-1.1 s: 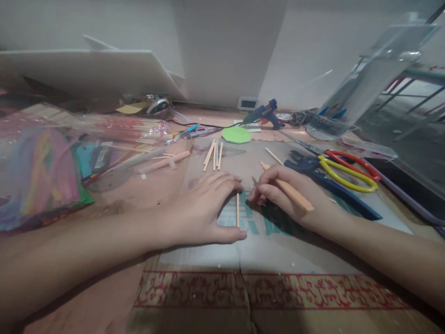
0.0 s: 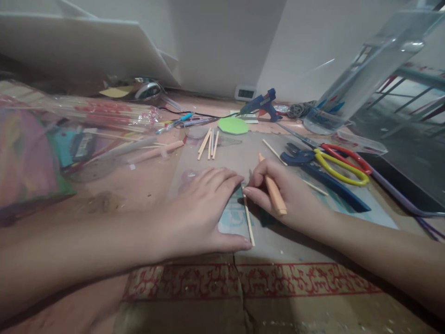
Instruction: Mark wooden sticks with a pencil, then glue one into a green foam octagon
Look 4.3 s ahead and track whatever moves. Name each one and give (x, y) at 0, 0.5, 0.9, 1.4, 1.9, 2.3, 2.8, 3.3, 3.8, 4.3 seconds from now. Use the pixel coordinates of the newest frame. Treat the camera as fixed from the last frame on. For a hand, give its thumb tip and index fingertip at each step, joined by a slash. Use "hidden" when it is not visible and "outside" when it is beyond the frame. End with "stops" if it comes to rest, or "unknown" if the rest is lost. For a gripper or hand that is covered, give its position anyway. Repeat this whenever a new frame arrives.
orange marker pen: (273, 190) (281, 188) (293, 173) (274, 181) (274, 181) (275, 183) (277, 187) (278, 189) (276, 185) (278, 193)
short wooden stick: (248, 216) (247, 219) (233, 205) (238, 204) stops
left hand: (248, 247)/(244, 185) (254, 250)/(245, 187) (239, 235)/(231, 183) (244, 235)/(234, 180) stops
right hand: (244, 192)/(257, 188) (244, 185)/(261, 187) (271, 160)/(252, 174) (244, 182)/(258, 186) (244, 184)/(258, 188) (245, 187)/(259, 190) (245, 194)/(260, 194) (246, 196)/(260, 195) (244, 190)/(260, 191) (245, 204)/(262, 200)

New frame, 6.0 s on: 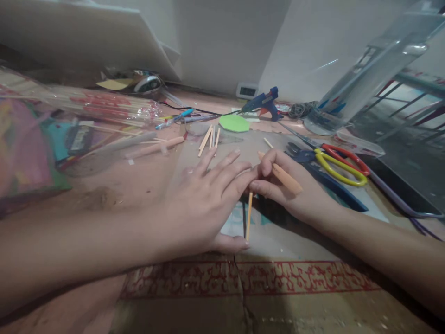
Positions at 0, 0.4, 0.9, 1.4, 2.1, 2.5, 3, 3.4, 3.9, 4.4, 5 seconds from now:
orange marker pen: (282, 175) (282, 174) (285, 183) (284, 191) (287, 202) (287, 212) (287, 201) (286, 196) (276, 175) (278, 183) (276, 175)
short wooden stick: (249, 216) (248, 213) (240, 206) (240, 206) (240, 205) (240, 205) (239, 204) (238, 204) (240, 211) stops
left hand: (247, 242)/(253, 171) (245, 244)/(250, 174) (242, 239)/(239, 181) stops
right hand: (243, 185)/(267, 175) (244, 184)/(263, 174) (256, 179)/(267, 187) (252, 193)/(268, 197) (255, 206)/(269, 210) (256, 217)/(271, 219) (256, 207)/(271, 210) (255, 198)/(271, 204) (251, 172)/(263, 179) (249, 183)/(262, 189) (251, 173)/(262, 179)

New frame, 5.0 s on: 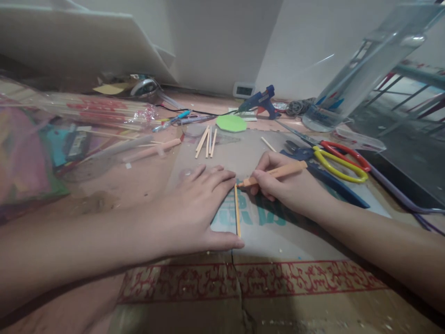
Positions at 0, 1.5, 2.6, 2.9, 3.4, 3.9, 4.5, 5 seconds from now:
orange marker pen: (273, 174) (274, 183) (270, 175) (271, 176) (275, 189) (276, 193) stops
right hand: (248, 173)/(259, 179) (244, 187)/(258, 190) (243, 177)/(256, 180) (245, 177)/(257, 183) (246, 193)/(260, 196) (247, 200)/(260, 201) stops

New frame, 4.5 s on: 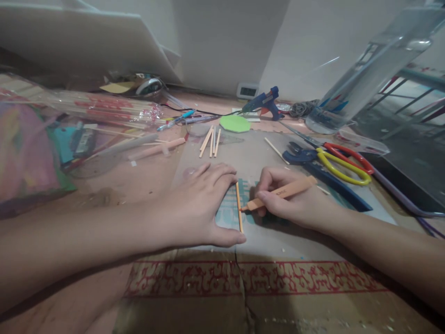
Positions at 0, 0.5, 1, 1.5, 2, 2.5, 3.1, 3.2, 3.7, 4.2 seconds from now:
orange marker pen: (281, 193) (279, 194) (281, 214) (281, 209) (282, 212) (281, 212) (283, 209) (284, 209) (283, 210) (282, 203)
right hand: (251, 199)/(264, 201) (253, 198)/(265, 201) (255, 222)/(269, 219) (252, 216)/(266, 215) (253, 221)/(267, 219) (253, 219)/(266, 218) (256, 217)/(269, 217) (255, 216)/(268, 217) (256, 218)/(268, 218) (252, 210)/(265, 212)

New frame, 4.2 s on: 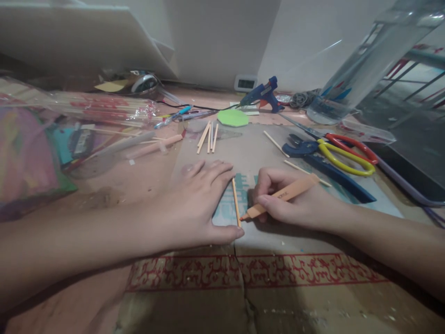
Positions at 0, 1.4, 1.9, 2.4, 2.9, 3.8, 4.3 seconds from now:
orange marker pen: (280, 197) (275, 192) (274, 177) (274, 179) (274, 181) (274, 193) (275, 192)
right hand: (250, 205)/(264, 206) (245, 198)/(260, 197) (244, 179)/(258, 184) (246, 181)/(257, 187) (246, 186)/(257, 190) (245, 200)/(258, 200) (246, 200)/(258, 199)

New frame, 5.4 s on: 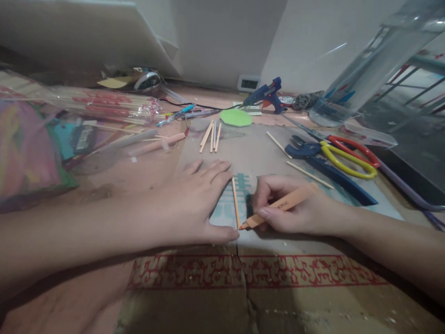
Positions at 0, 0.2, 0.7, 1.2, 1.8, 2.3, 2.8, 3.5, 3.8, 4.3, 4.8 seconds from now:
orange marker pen: (279, 207) (279, 207) (278, 205) (277, 198) (276, 192) (275, 190) (275, 183) (275, 186) (274, 181) (274, 185) (275, 187)
right hand: (251, 220)/(264, 214) (252, 219)/(264, 213) (251, 215)/(263, 212) (249, 207)/(261, 207) (248, 200)/(261, 201) (247, 197)/(261, 199) (243, 190)/(258, 191) (245, 192)/(259, 194) (243, 187)/(258, 189) (244, 191)/(257, 192) (245, 195)/(257, 195)

